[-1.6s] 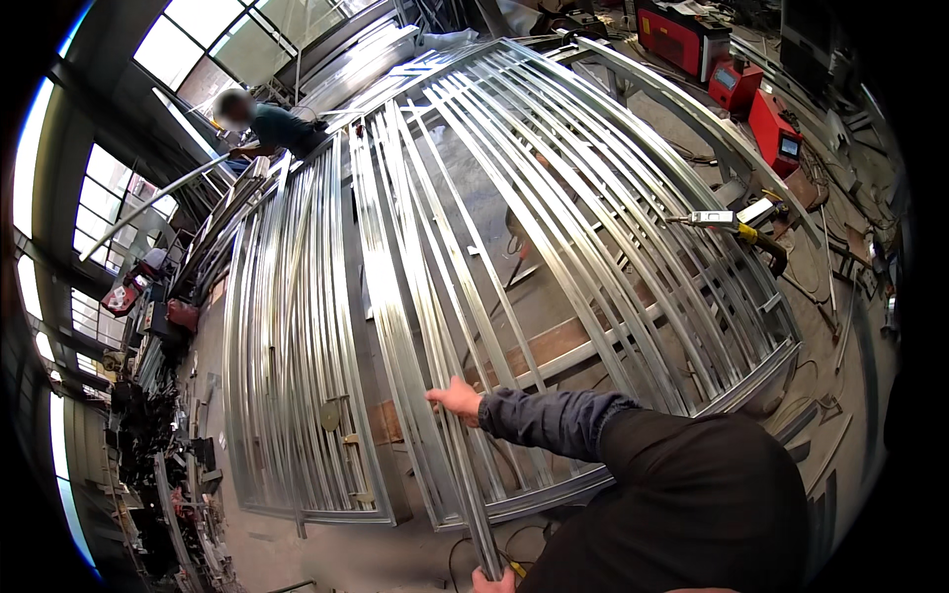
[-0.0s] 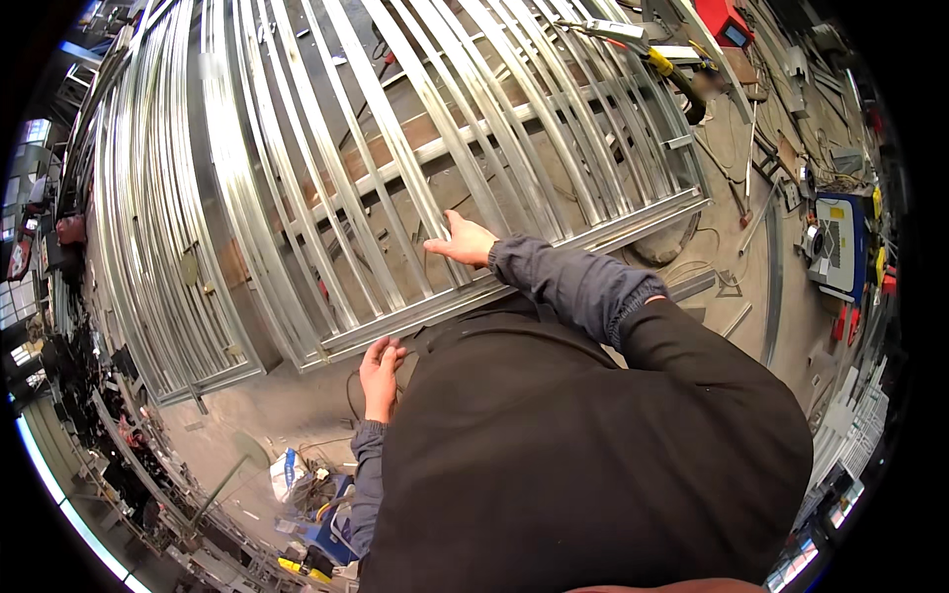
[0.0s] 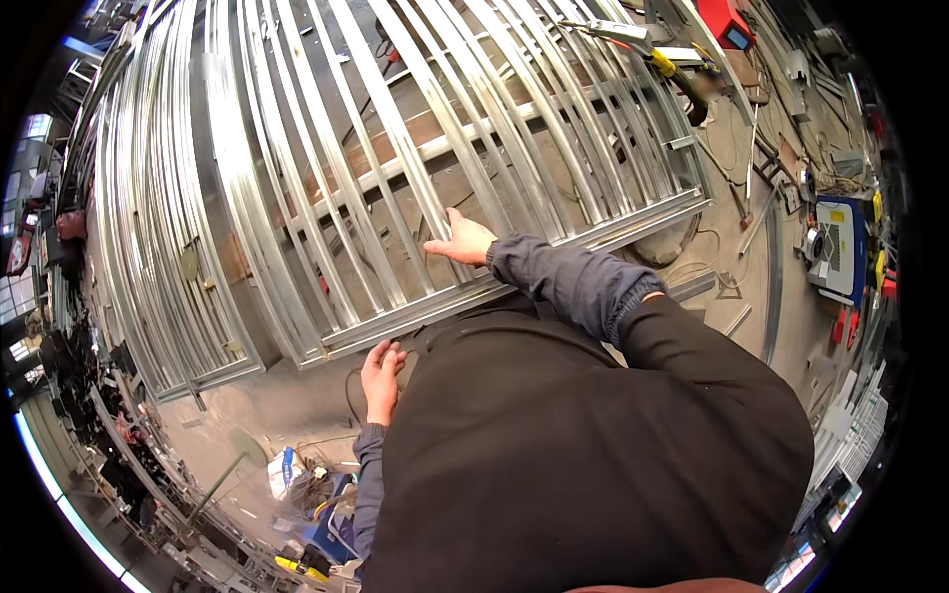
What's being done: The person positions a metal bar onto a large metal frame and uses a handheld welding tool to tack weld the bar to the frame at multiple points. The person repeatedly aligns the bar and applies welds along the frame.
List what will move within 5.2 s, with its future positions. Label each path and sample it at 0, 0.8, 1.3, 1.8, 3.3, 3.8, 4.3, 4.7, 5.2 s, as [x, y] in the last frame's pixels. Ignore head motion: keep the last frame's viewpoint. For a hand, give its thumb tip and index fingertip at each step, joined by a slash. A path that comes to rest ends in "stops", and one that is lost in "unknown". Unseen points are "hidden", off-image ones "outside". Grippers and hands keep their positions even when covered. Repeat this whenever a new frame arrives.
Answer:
long square steel bar: [396, 133] [381, 143] [380, 129] [383, 121] [346, 54] [378, 102] stops
left hand: [391, 350]/[388, 339] [397, 377]/[394, 369] [406, 383]/[403, 377] [408, 386]/[406, 381] [405, 391]/[402, 390] [405, 415]/[402, 409] [395, 404]/[394, 399] [400, 404]/[399, 399] [386, 375]/[382, 369]
right hand: [431, 247]/[457, 210] [448, 259]/[473, 226] [413, 201]/[439, 167] [422, 195]/[440, 174] [432, 202]/[417, 192] [423, 173]/[424, 190] [427, 166]/[432, 185] [434, 182]/[453, 184] [457, 268]/[469, 230]

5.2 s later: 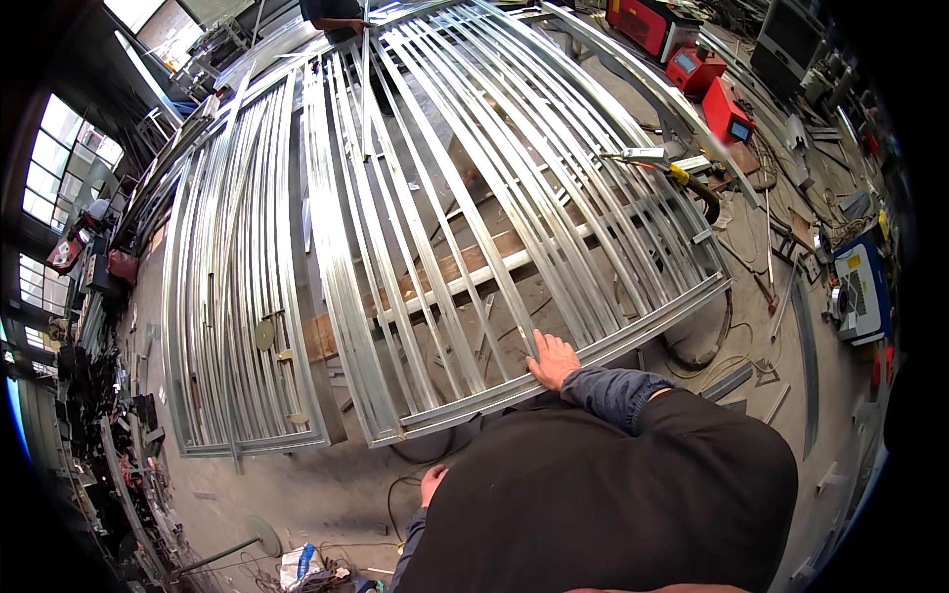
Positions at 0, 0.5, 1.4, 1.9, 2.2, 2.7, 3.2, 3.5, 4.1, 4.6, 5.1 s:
left hand: [448, 467]/[444, 464] [452, 442]/[448, 435] [479, 431]/[466, 406] [487, 427]/[469, 399] [487, 428]/[464, 399] [477, 421]/[451, 403] [486, 420]/[453, 405] [488, 419]/[453, 404] [497, 428]/[464, 402] [497, 434]/[472, 403] [492, 437]/[479, 405]
right hand: [529, 362]/[539, 330] [535, 356]/[540, 330] [538, 372]/[537, 343] [602, 360]/[599, 351] [649, 328]/[648, 319] [669, 285]/[677, 272] [635, 307]/[641, 289] [618, 319]/[623, 299] [572, 351]/[572, 332] [529, 371]/[530, 355] [478, 398]/[477, 378]

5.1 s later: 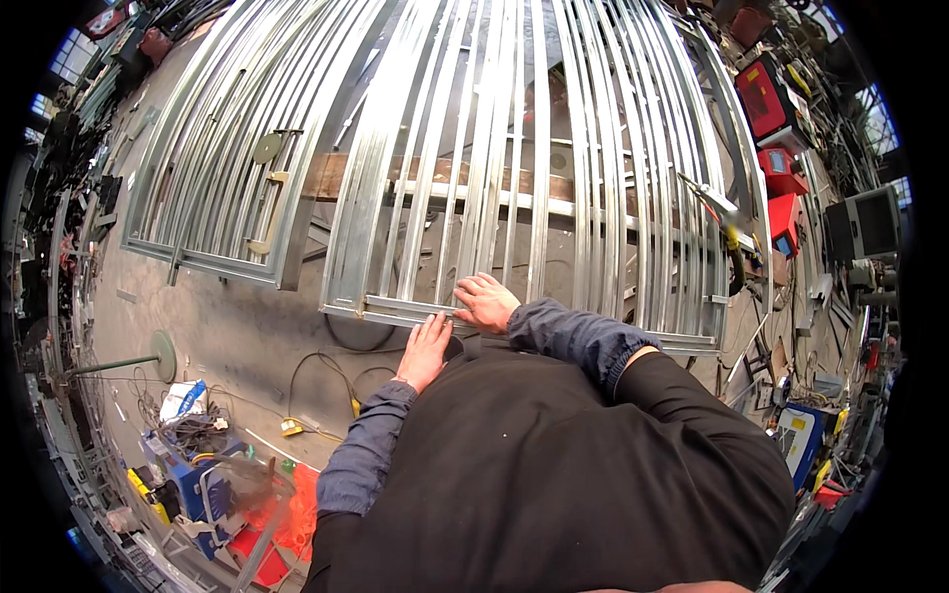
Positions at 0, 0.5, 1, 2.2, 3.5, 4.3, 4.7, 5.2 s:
silver handheld welding gun: [719, 206] [719, 206] [719, 206] [719, 206] [721, 208] [820, 324] [839, 300] [795, 287]
left hand: [442, 359]/[449, 321] [444, 361]/[450, 326] [465, 334]/[467, 311] [542, 326]/[534, 296] [589, 403]/[569, 384] [704, 357]/[700, 340] [650, 368]/[643, 355] [691, 320]/[681, 310]
right hand: [456, 314]/[462, 294] [424, 322]/[412, 301] [597, 343]/[602, 326] [708, 347]/[710, 343] [718, 231]/[718, 217] [800, 335]/[799, 317] [822, 308]/[821, 290] [784, 305]/[779, 281]

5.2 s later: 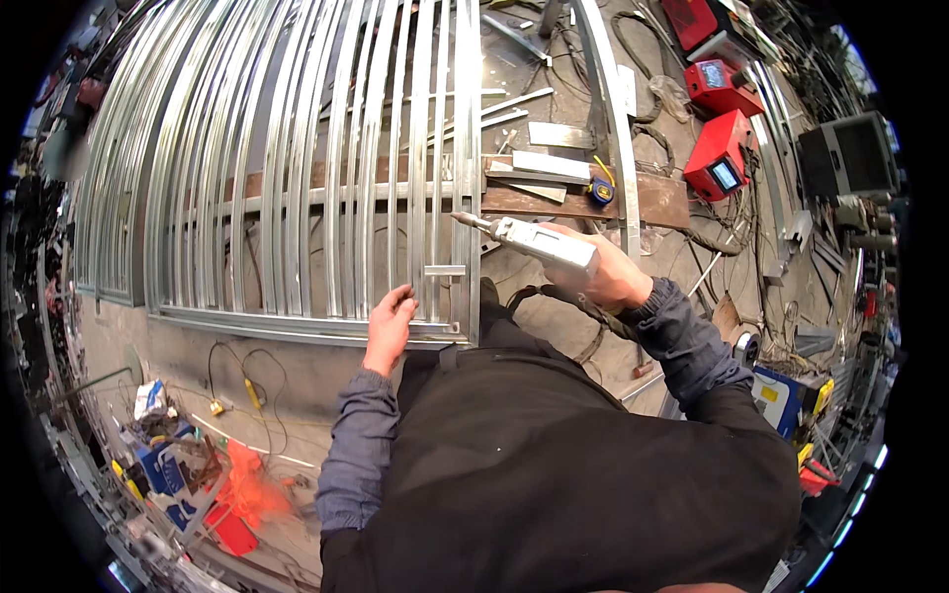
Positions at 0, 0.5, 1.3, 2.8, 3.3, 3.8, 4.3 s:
silver handheld welding gun: [543, 245] [532, 272] [532, 278] [471, 285] [455, 272] [445, 269] [445, 271]
left hand: [410, 302]/[408, 287] [427, 293]/[427, 273] [446, 264]/[439, 258] [442, 249]/[441, 251] [442, 252]/[439, 244] stops
right hand: [554, 278]/[535, 233] [553, 300]/[529, 264] [557, 306]/[533, 269] [501, 305]/[479, 289] [477, 296]/[488, 299] [470, 294]/[481, 298] [475, 294]/[479, 294]

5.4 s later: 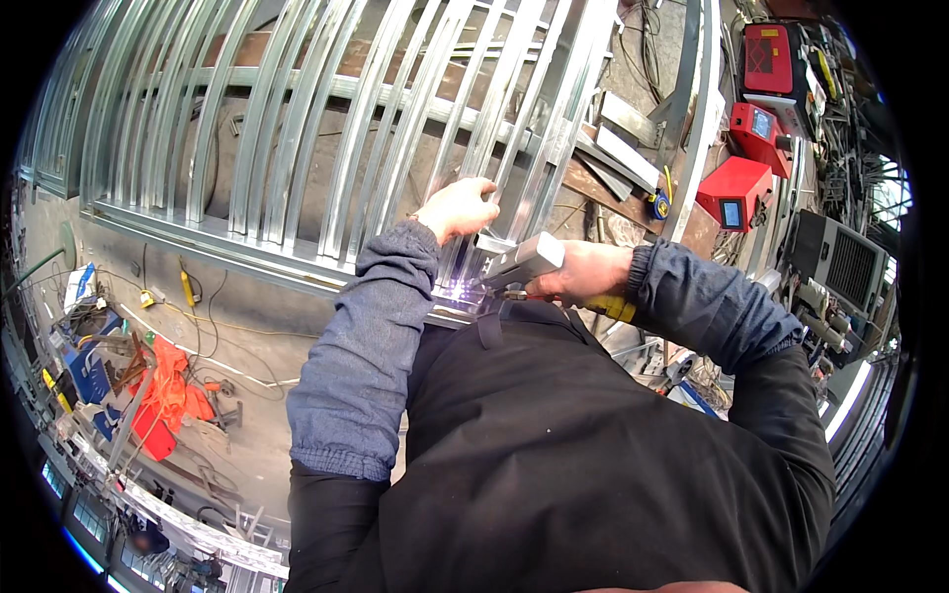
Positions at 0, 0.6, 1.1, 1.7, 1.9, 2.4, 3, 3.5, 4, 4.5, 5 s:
silver handheld welding gun: [520, 261] [522, 262] [605, 291] [649, 278] [639, 301] [553, 302] [534, 281] [532, 282] stops
left hand: [491, 209]/[486, 186] [493, 209]/[487, 187] [443, 207]/[445, 185] [434, 261]/[423, 226] [435, 256]/[434, 233] [500, 345]/[501, 302] [506, 354]/[500, 291] [506, 353]/[498, 292] unknown
right hand: [533, 289]/[536, 293] [534, 292]/[536, 288] [614, 325]/[595, 291] [634, 309]/[639, 273] [623, 332]/[631, 291] [561, 339]/[549, 306] [540, 315]/[528, 294] [537, 317]/[525, 294] stops

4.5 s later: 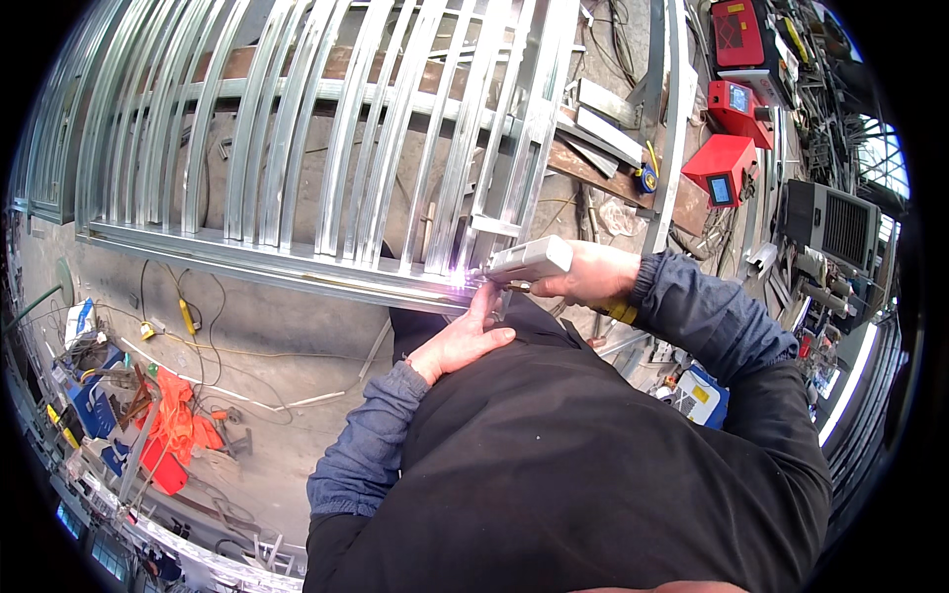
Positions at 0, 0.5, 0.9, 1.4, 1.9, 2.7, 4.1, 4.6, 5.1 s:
silver handheld welding gun: [526, 261] [525, 262] [588, 264] [649, 249] [630, 266] [627, 279] [549, 268] [523, 249] [516, 250]
short metal spacer block: [495, 225] [495, 225] [495, 225] [493, 217] [482, 190] [471, 202] [466, 208] stops
left hand: [514, 335]/[495, 275] [513, 332]/[496, 275] [445, 290]/[450, 276] [487, 232]/[501, 212] [467, 202]/[482, 177] [466, 211]/[482, 196] [419, 231]/[425, 220] [431, 230]/[424, 212] [429, 230]/[422, 213]
right hand: [539, 294]/[526, 271] [538, 296]/[522, 271] [592, 304]/[573, 262] [633, 281]/[637, 239] [617, 293]/[630, 254] [609, 304]/[630, 262] [560, 299]/[544, 269] [538, 282]/[524, 257] [531, 280]/[519, 257]

